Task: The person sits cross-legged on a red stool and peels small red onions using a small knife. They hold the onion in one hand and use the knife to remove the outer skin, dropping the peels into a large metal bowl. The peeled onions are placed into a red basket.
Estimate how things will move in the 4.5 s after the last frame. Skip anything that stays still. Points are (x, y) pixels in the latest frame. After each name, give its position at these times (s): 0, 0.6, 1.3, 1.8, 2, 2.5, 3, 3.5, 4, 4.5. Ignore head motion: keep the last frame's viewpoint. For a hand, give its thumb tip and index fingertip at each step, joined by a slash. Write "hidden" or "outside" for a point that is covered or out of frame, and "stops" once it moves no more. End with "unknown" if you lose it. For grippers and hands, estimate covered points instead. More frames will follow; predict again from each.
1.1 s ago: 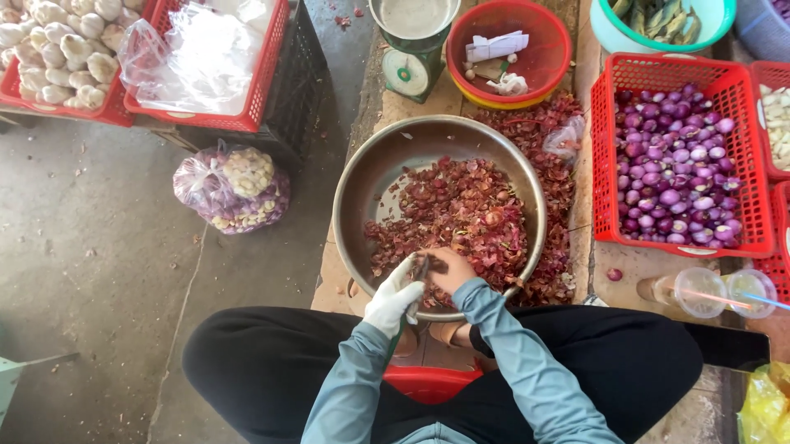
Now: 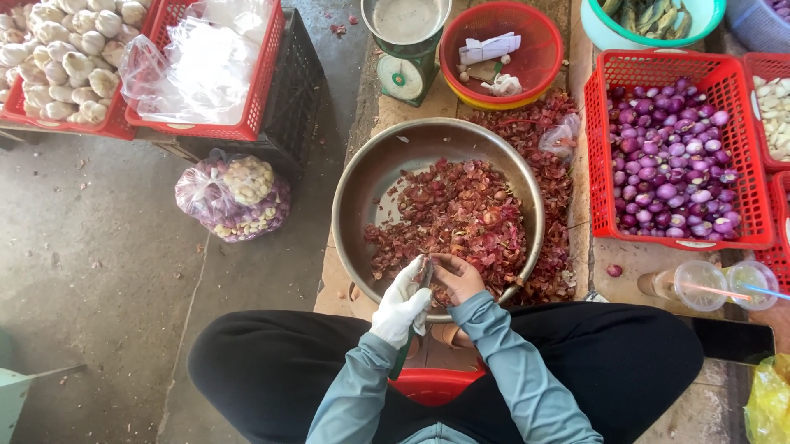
left hand: (430, 292)/(422, 258) (411, 284)/(398, 250) (417, 292)/(404, 250) (412, 285)/(402, 249) (424, 293)/(416, 253) (416, 287)/(408, 249) (478, 300)/(467, 312) (457, 283)/(453, 274) (321, 282)/(326, 262) (406, 282)/(409, 236)
right hand: (430, 266)/(432, 253) (430, 271)/(425, 247) (436, 265)/(433, 246) (436, 265)/(433, 247) (437, 263)/(437, 248) (447, 256)/(445, 240) (488, 237)/(491, 235) (471, 245)/(471, 238) (463, 245)/(463, 236) (458, 248)/(460, 239)

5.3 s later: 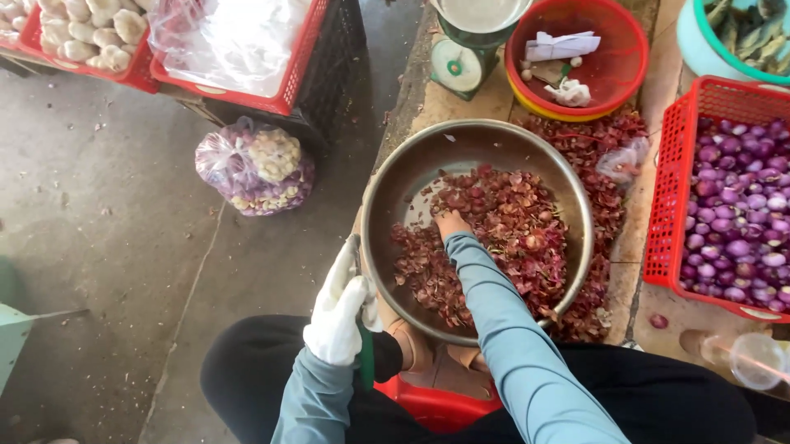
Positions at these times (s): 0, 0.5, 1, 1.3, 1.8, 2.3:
small knife with green handle: (364, 314) (364, 317) (368, 324) (375, 319) (437, 326) (430, 357)
left hand: (360, 284)/(352, 241) (364, 283)/(357, 244) (376, 286)/(365, 245) (389, 285)/(376, 245) (451, 318)/(446, 272) (446, 315)/(452, 294)
right hand: (442, 228)/(437, 218) (443, 305)/(443, 300) (430, 271)/(419, 264) (416, 271)/(417, 258) (459, 287)/(466, 280) (466, 297)/(465, 281)

